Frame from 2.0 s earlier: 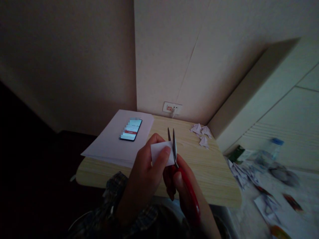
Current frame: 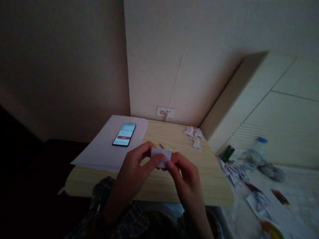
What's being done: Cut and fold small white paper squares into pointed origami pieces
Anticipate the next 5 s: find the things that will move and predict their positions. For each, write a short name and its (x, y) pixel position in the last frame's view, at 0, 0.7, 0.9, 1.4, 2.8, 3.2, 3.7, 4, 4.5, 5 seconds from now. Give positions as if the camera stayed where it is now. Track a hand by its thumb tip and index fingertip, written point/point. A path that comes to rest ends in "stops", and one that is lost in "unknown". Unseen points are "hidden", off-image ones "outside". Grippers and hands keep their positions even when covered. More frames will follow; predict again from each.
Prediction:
small folded white paper: (161, 157) (159, 167) (159, 166) (157, 157) (162, 170) (157, 172) (162, 162) (158, 156) (164, 165) (164, 167)
left hand: (164, 155)/(158, 162) (158, 153)/(158, 166) (159, 152)/(160, 159) (162, 160)/(161, 147) (157, 163)/(160, 160) (156, 165)/(158, 163) (149, 160)/(158, 157) (147, 157)/(156, 161) (159, 162)/(157, 151) (160, 163)/(158, 167)
right hand: (165, 160)/(164, 173) (165, 166)/(168, 179) (163, 165)/(165, 177) (159, 164)/(156, 178) (166, 160)/(168, 177) (162, 164)/(163, 164) (163, 168)/(158, 173) (167, 162)/(168, 156) (164, 162)/(165, 165) (169, 161)/(171, 164)

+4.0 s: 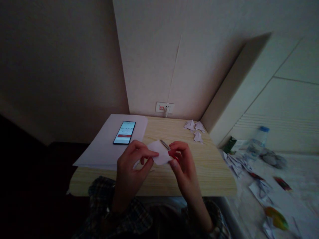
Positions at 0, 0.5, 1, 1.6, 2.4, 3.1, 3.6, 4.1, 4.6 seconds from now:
small folded white paper: (159, 152) (166, 160) (166, 162) (166, 165) (162, 162) (163, 175) (159, 175) (155, 173) (156, 171)
left hand: (149, 153)/(158, 156) (161, 157)/(158, 146) (161, 158)/(160, 163) (163, 160)/(166, 161) (164, 155)/(164, 167) (161, 164)/(166, 168) (159, 161)/(164, 168) (158, 158)/(164, 163) (160, 157)/(164, 160)
right hand: (169, 157)/(169, 151) (166, 157)/(167, 160) (171, 156)/(173, 159) (169, 157)/(170, 157) (176, 161)/(169, 159) (176, 163)/(169, 163) (175, 174)/(164, 169) (168, 179)/(158, 171) (170, 184)/(159, 170)

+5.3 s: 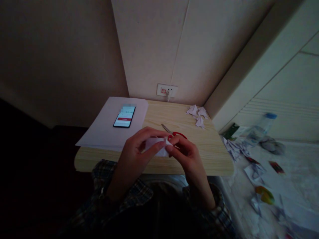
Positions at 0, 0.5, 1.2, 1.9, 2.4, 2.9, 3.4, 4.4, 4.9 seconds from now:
small folded white paper: (158, 147) (166, 137) (167, 133) (170, 136) (169, 138) (169, 137) (166, 133) (165, 132) (169, 137)
left hand: (166, 141)/(169, 137) (174, 150)/(164, 124) (166, 143)/(155, 120) (165, 143)/(155, 126) (165, 144)/(154, 132) (166, 144)/(154, 134) (161, 142)/(150, 132) (161, 142)/(149, 134) (165, 145)/(152, 138)
right hand: (162, 147)/(170, 152) (174, 138)/(178, 149) (167, 143)/(172, 148) (170, 141)/(177, 149) (178, 138)/(176, 145) (167, 141)/(174, 150) (162, 142)/(169, 154) (161, 146)/(172, 153) (170, 143)/(173, 145)

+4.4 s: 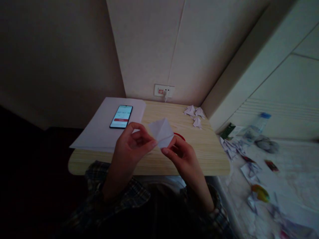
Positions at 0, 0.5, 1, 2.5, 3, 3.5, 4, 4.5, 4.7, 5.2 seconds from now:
small folded white paper: (161, 133) (165, 138) (165, 137) (158, 148) (165, 143) (166, 145) (168, 140) stops
left hand: (157, 143)/(145, 136) (162, 146)/(149, 140) (156, 139)/(147, 133) (155, 136)/(146, 126) (167, 147)/(157, 136) (164, 150)/(160, 142) (163, 150)/(162, 138) (162, 150)/(161, 139) (163, 149)/(164, 143) (166, 147)/(166, 145)
right hand: (157, 147)/(169, 154) (167, 144)/(170, 146) (165, 146)/(168, 154) (168, 154)/(160, 156) (174, 150)/(167, 153) (175, 150)/(171, 153) (173, 149)/(173, 154) (173, 147)/(174, 152) (173, 147)/(174, 153) (171, 144)/(172, 152)

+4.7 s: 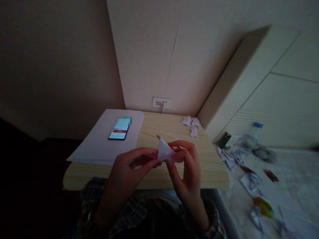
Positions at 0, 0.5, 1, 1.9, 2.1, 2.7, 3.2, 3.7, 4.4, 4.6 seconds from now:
left hand: (160, 161)/(160, 155) (163, 159)/(163, 157) (163, 159)/(160, 163) (162, 160)/(155, 167) (163, 159)/(156, 167) (162, 162)/(158, 166) (163, 164)/(162, 164) (162, 164)/(161, 167) (157, 157)/(157, 159) (154, 153)/(153, 156)
right hand: (169, 159)/(170, 165) (168, 156)/(168, 164) (169, 155)/(168, 162) (168, 154)/(169, 163) (169, 154)/(171, 162) (168, 155)/(168, 165) (172, 154)/(173, 165) (173, 153)/(175, 165) (167, 155)/(170, 165) (161, 158)/(166, 168)

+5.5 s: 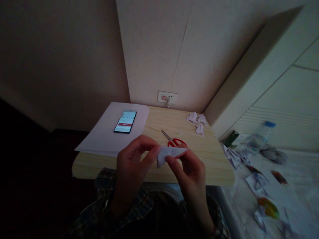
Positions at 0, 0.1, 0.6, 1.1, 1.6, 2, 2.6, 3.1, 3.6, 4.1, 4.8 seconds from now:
left hand: (158, 145)/(158, 153) (156, 145)/(156, 154) (163, 148)/(159, 154) (157, 144)/(154, 152) (161, 149)/(157, 153) (163, 151)/(161, 153) (162, 150)/(160, 153) (167, 155)/(166, 155) (170, 156)/(165, 162) (171, 159)/(164, 164) (173, 160)/(168, 165)
right hand: (165, 155)/(169, 166) (165, 155)/(170, 166) (166, 152)/(171, 165) (164, 155)/(169, 166) (172, 150)/(174, 158) (168, 152)/(170, 159) (166, 153)/(173, 162) (175, 149)/(176, 155) (172, 151)/(173, 156) (171, 153)/(175, 160) (170, 154)/(172, 161)

